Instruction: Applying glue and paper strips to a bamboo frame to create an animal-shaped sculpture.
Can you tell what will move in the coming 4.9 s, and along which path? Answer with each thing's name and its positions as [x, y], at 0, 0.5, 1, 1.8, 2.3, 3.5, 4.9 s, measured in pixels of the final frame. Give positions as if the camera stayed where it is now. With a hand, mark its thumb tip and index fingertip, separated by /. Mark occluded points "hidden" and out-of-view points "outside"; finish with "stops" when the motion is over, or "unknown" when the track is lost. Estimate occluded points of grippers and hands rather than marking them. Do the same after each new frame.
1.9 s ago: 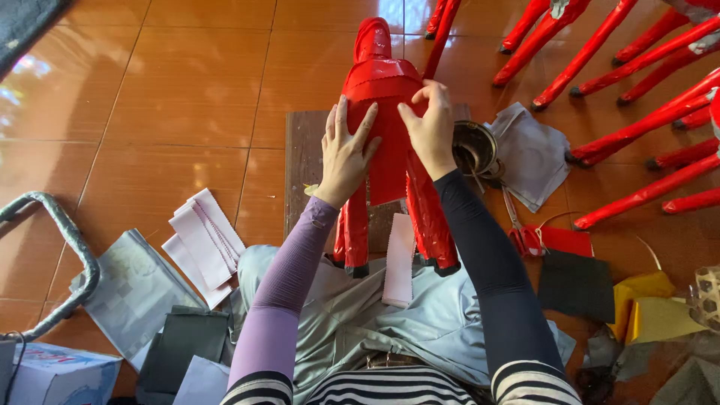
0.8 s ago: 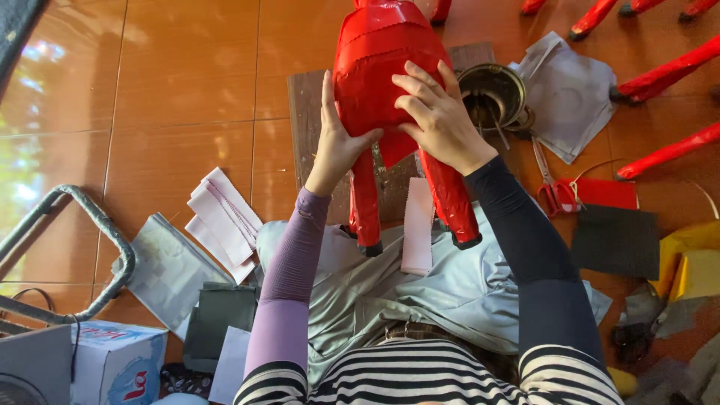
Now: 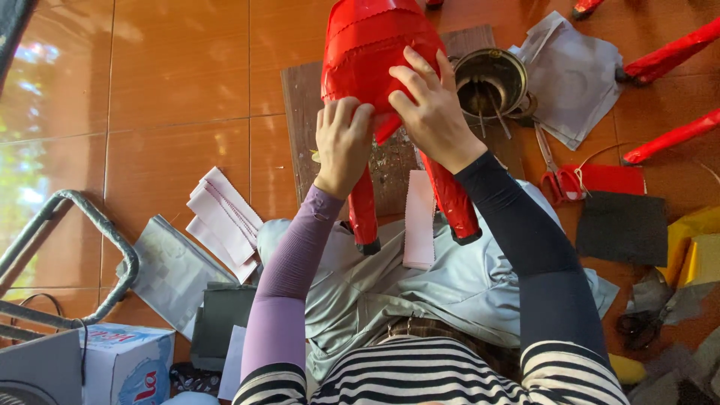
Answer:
red paper-covered animal figure: [380, 56] [380, 62] [382, 63] [332, 46] [322, 45] [317, 45] [330, 49]
left hand: [372, 120]/[371, 107] [360, 139]/[350, 108] [371, 189]/[370, 173] [344, 175]/[358, 161] [345, 175]/[356, 154] [348, 174]/[359, 160] [365, 181]/[363, 169]
right hand: [402, 103]/[401, 102] [460, 105]/[457, 96] [394, 130]/[402, 127] [355, 82]/[353, 68] [350, 76]/[356, 76] [328, 83]/[330, 72] [366, 81]/[351, 82]

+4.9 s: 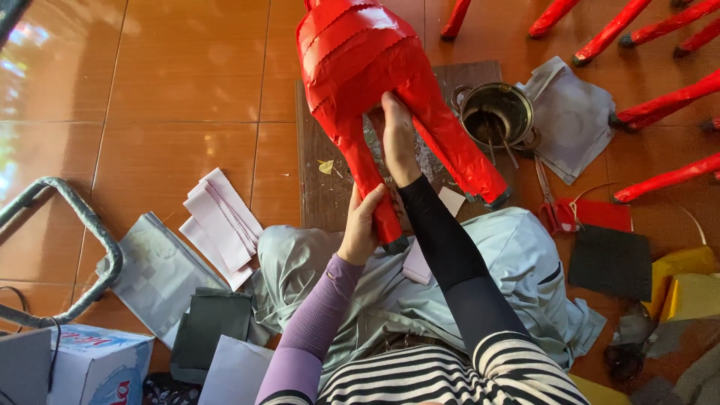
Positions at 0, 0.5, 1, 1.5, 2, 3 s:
red paper-covered animal figure: [362, 62] [358, 59] [344, 61] [392, 58] [441, 90] [425, 106]
left hand: [381, 187]/[378, 176] [376, 184]/[377, 174] [365, 181]/[368, 171] [382, 203]/[372, 188] [337, 182]/[314, 166] [357, 185]/[342, 172]
right hand: [390, 95]/[375, 94] [388, 103]/[374, 97] [374, 121]/[368, 119] [385, 203]/[379, 176] [442, 204]/[448, 177] [449, 169]/[457, 158]

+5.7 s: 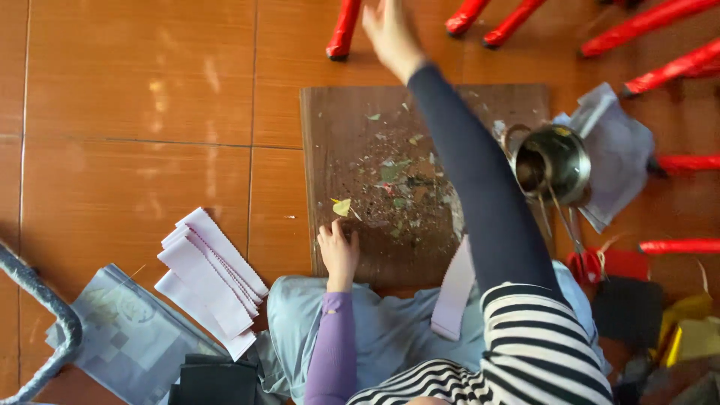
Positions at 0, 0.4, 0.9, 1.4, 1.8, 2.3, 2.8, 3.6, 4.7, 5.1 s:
woven bamboo animal frame: outside outside outside outside outside outside [656, 343] [162, 249] [205, 201] [205, 215]
notched grey patterned paper sheet: [613, 152] [613, 152] [613, 152] [613, 152] [613, 152] [613, 152] [613, 152] [613, 152] [613, 152] [573, 201]
left hand: [355, 231]/[341, 217] [340, 224]/[326, 219] [366, 274]/[363, 267] [389, 284]/[385, 277] [401, 277]/[398, 270] [370, 281]/[367, 276] [290, 285]/[288, 281] [273, 271]/[258, 261] [274, 263]/[274, 258] [280, 265]/[278, 262]

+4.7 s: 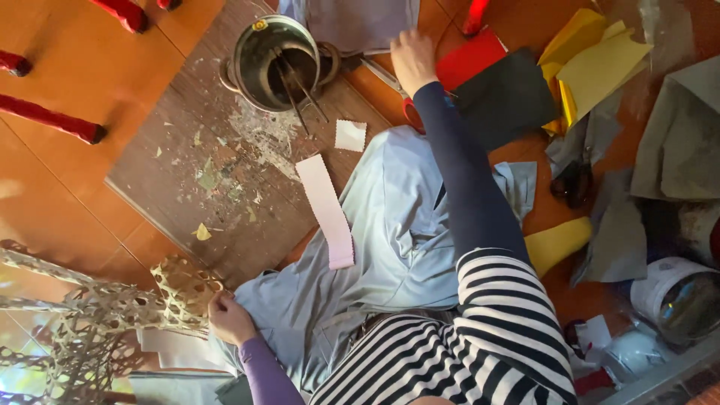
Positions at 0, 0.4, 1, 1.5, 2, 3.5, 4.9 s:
woven bamboo animal frame: [96, 315] [106, 321] [95, 337] stops
notched grey patterned paper sheet: [362, 23] [396, 15] [393, 85] [301, 186] [289, 181] [278, 185] [278, 176]
pair of glue applicator sticks: [300, 96] [300, 96] [300, 96] [300, 96] [310, 78] [302, 143] [300, 201]
left hand: [220, 296]/[221, 291] [225, 294]/[226, 291] [263, 269]/[255, 258] [285, 232]/[274, 216] [271, 226]/[254, 215] [266, 232]/[241, 230] [277, 230]/[263, 221]
right hand: [398, 52]/[401, 45] [417, 51]/[421, 47] [351, 138]/[359, 134] [304, 158]/[300, 141] [321, 85]/[325, 77] [339, 155]/[335, 154] [347, 218]/[320, 198]

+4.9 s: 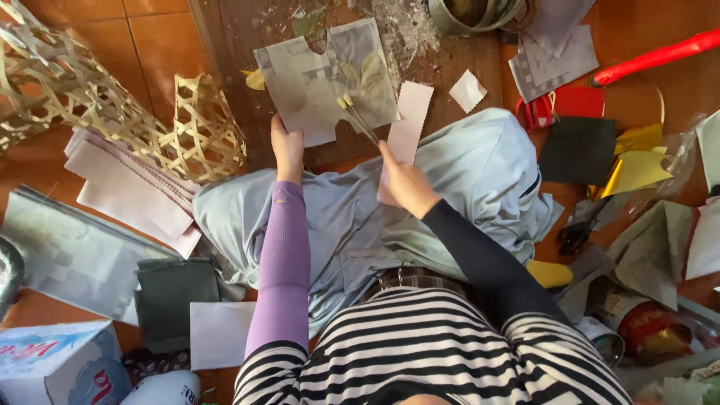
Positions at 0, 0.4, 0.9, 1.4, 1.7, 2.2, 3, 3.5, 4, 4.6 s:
notched grey patterned paper sheet: [326, 81] [328, 78] [332, 77] [329, 88] [330, 92] stops
pair of glue applicator sticks: [362, 121] [377, 70] outside [489, 20] [343, 114] [291, 143] [332, 137] [300, 119] [329, 137] [380, 78]
left hand: [299, 131]/[289, 112] [298, 126]/[289, 107] [300, 120]/[291, 107] [300, 127]/[291, 112] [300, 131]/[292, 115] [293, 132]/[300, 130] stops
right hand: [393, 167]/[386, 133] [404, 126]/[397, 92] [503, 3]/[505, 10] [524, 57]/[509, 66] [393, 135]/[381, 119] [346, 178]/[325, 155] [361, 152]/[354, 139] [350, 161]/[331, 131] [365, 159]/[362, 161] [407, 112]/[406, 122]

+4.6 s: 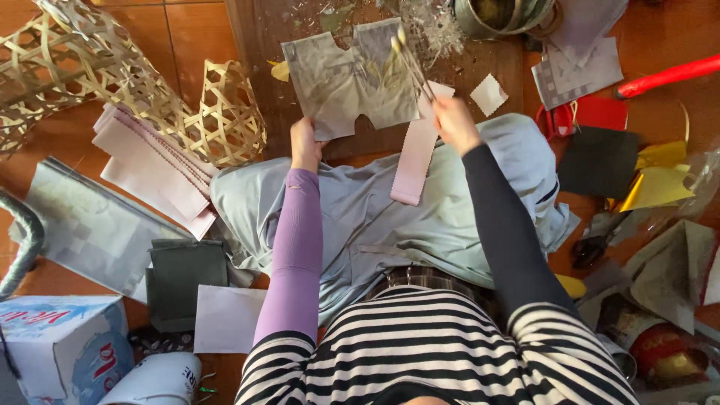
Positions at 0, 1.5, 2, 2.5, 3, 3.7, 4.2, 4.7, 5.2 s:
woven bamboo animal frame: [90, 73] [90, 73] [28, 74] [133, 90] [137, 83] [242, 108] [236, 120] [239, 120] [249, 115]
notched grey patterned paper sheet: [352, 81] [342, 70] [354, 49] [406, 65] [414, 47] [409, 57] [319, 107] [315, 107] [309, 106]
pair of glue applicator sticks: [413, 65] [489, 14] stops
left hand: [313, 117]/[321, 111] [321, 102]/[315, 92] [176, 101]/[133, 117] [228, 94]/[218, 97] outside [312, 146]/[290, 134] [239, 130]/[228, 103] [240, 100]/[241, 105] [261, 98]/[256, 103]
right hand: [435, 104]/[433, 115] [383, 80]/[372, 73] [389, 49]/[373, 39] [442, 79]/[427, 34] [458, 77]/[444, 33] [414, 144]/[403, 108] [325, 184]/[287, 147] [320, 161]/[292, 138] [328, 138]/[309, 69]

